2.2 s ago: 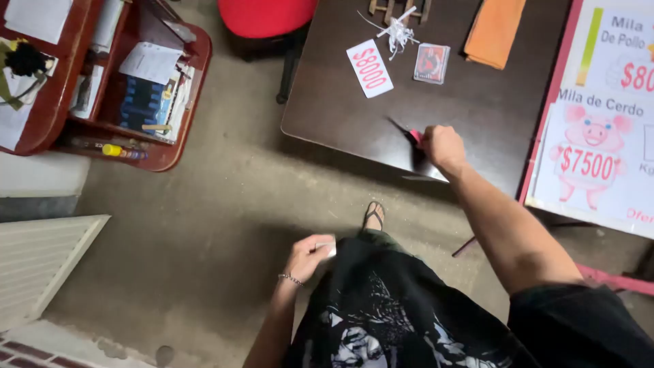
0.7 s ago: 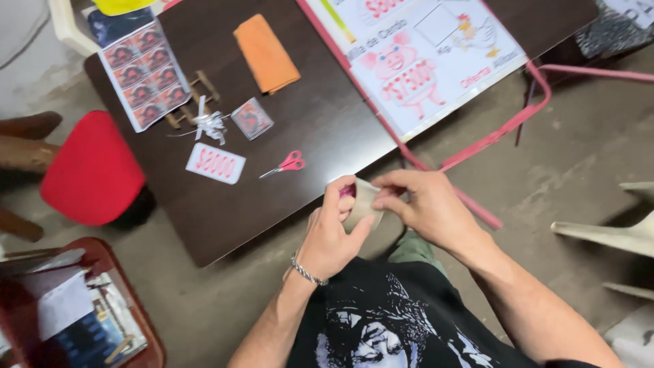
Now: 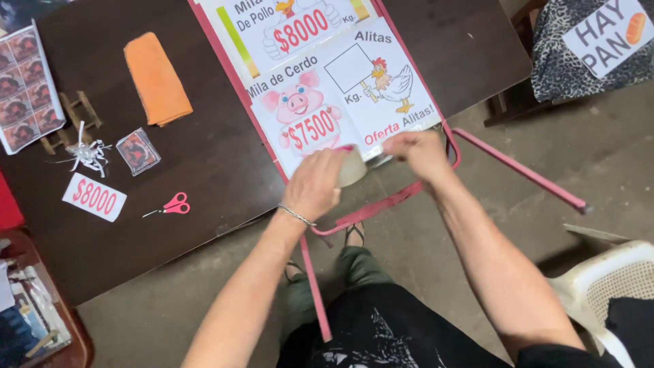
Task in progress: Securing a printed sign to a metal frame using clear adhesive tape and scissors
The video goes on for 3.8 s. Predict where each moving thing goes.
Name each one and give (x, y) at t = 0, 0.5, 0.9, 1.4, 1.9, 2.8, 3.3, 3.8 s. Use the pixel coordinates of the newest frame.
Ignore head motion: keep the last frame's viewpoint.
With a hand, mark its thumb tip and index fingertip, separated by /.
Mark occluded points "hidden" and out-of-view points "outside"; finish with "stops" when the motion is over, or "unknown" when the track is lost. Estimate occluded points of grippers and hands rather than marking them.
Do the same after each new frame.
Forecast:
roll of clear tape: (349, 167) (271, 180) (272, 177) (263, 192) (278, 338) outside outside outside
left hand: (332, 183)/(345, 153) (272, 190)/(268, 165) (280, 190)/(275, 162) (270, 197)/(256, 172) (286, 335)/(286, 317) outside outside outside
right hand: (382, 148)/(382, 144) (448, 98)/(447, 96) (443, 95)/(444, 95) (435, 73)/(437, 71) (275, 133)/(280, 132) (206, 237)/(209, 229) (209, 237)/(218, 231) (197, 248)/(214, 224)

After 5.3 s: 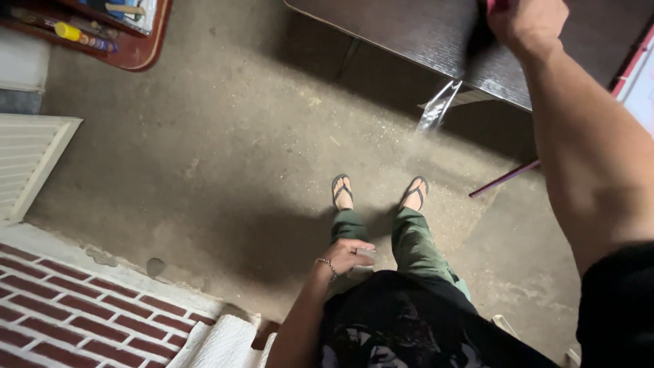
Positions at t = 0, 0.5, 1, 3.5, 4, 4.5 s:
pink-handled scissors: (497, 5) (433, 275) (416, 273) outside stops
roll of clear tape: (362, 261) (370, 263) (373, 279) (351, 239) (376, 243) (581, 294)
left hand: (372, 263)/(373, 249) (379, 267)/(381, 249) (381, 275)/(381, 258) (362, 238)/(370, 219) (393, 243)/(399, 225) (585, 325)/(611, 287)
right hand: outside/(511, 3) (429, 290)/(421, 273) (426, 285)/(408, 267) unknown

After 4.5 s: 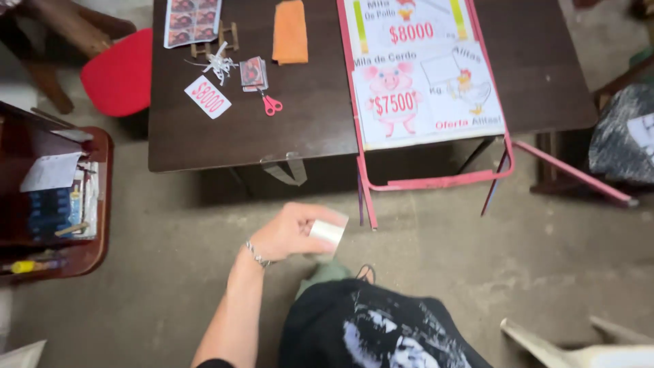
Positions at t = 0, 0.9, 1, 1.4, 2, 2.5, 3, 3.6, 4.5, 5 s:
roll of clear tape: (327, 234) (387, 159) (395, 153) (430, 125) (433, 130) (364, 142) (354, 144) (345, 147) (351, 148) hidden
left hand: (336, 250)/(346, 222) (398, 173)/(404, 142) (409, 168)/(410, 131) (440, 137)/(424, 104) (421, 150)/(426, 126) (364, 151)/(362, 137) (358, 154)/(351, 142) (341, 149)/(341, 144) (346, 149)/(343, 146) (349, 146)/(350, 146)

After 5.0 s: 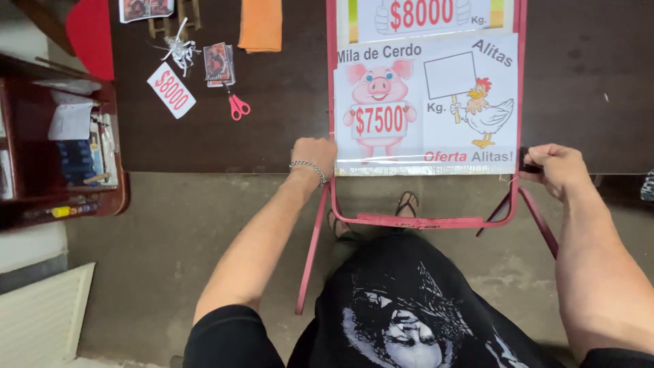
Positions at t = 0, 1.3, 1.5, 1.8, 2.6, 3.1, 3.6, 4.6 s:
pink-handled scissors: (236, 103) (236, 103) (236, 103) (236, 103) (236, 103) (236, 103) (248, 100) outside
roll of clear tape: hidden (247, 293) (229, 312) (218, 340) (228, 330) (221, 327) (230, 324) (242, 312)
left hand: (323, 159)/(327, 156) (259, 288)/(258, 272) (238, 307)/(241, 294) (226, 329)/(231, 321) (237, 316)/(241, 314) (230, 315)/(234, 316) (235, 314)/(240, 314) (249, 303)/(250, 297)
right hand: (532, 149)/(530, 157) (273, 53)/(291, 47) (192, 122)/(197, 122) (189, 160)/(186, 166) (225, 171)/(230, 155) (233, 151)/(245, 123) (260, 109)/(263, 95) outside

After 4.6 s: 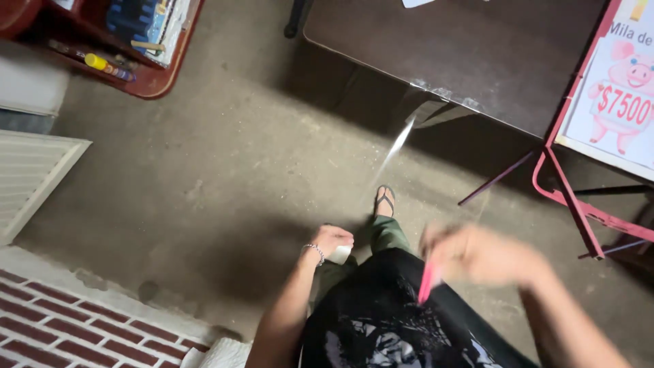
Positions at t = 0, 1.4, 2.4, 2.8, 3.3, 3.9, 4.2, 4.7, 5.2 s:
pink-handled scissors: (426, 278) (377, 249) (488, 50) hidden hidden hidden hidden hidden hidden
roll of clear tape: (339, 250) (343, 257) (308, 301) (325, 287) (313, 295) (340, 214) (372, 172) (370, 108) (366, 103)
left hand: (354, 243)/(352, 237) (359, 249)/(358, 243) (324, 285)/(323, 285) (340, 276)/(338, 274) (330, 285)/(326, 282) (345, 202)/(348, 198) (385, 159)/(386, 156) (379, 87)/(382, 89) (376, 86)/(377, 80)
right hand: (426, 281)/(424, 291) (381, 262)/(371, 251) (488, 65)/(489, 63) (463, 91)/(461, 99) (395, 142)/(390, 126) (433, 217)/(430, 214) (405, 202)/(405, 190) (366, 121)/(367, 119) (367, 102)/(368, 99)

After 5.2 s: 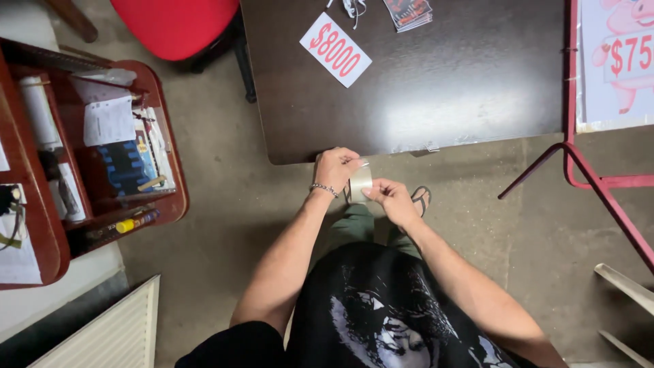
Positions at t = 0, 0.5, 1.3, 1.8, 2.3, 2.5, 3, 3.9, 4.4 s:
roll of clear tape: (360, 184) (360, 181) (357, 169) stops
strip of clear tape: hidden hidden hidden hidden hidden hidden (464, 157) (482, 184) (481, 184)
strip of clear tape: (422, 153) (422, 153) (422, 153) (422, 153) hidden hidden hidden (389, 166) (399, 169)
left hand: (360, 161)/(358, 154) (358, 155)/(353, 154) (343, 159)/(328, 155) (404, 210)/(392, 190) (406, 165)/(388, 166) (405, 165)/(389, 168) (402, 164)/(388, 170) (390, 168)/(377, 178) (383, 166)/(387, 168)
right hand: (361, 190)/(360, 184) (360, 186)/(360, 183) (362, 187)/(361, 179) (440, 189)/(447, 180) (437, 174)/(441, 164) (443, 174)/(444, 166) (459, 192)/(458, 184) (479, 232)/(473, 226) (484, 230)/(475, 222)

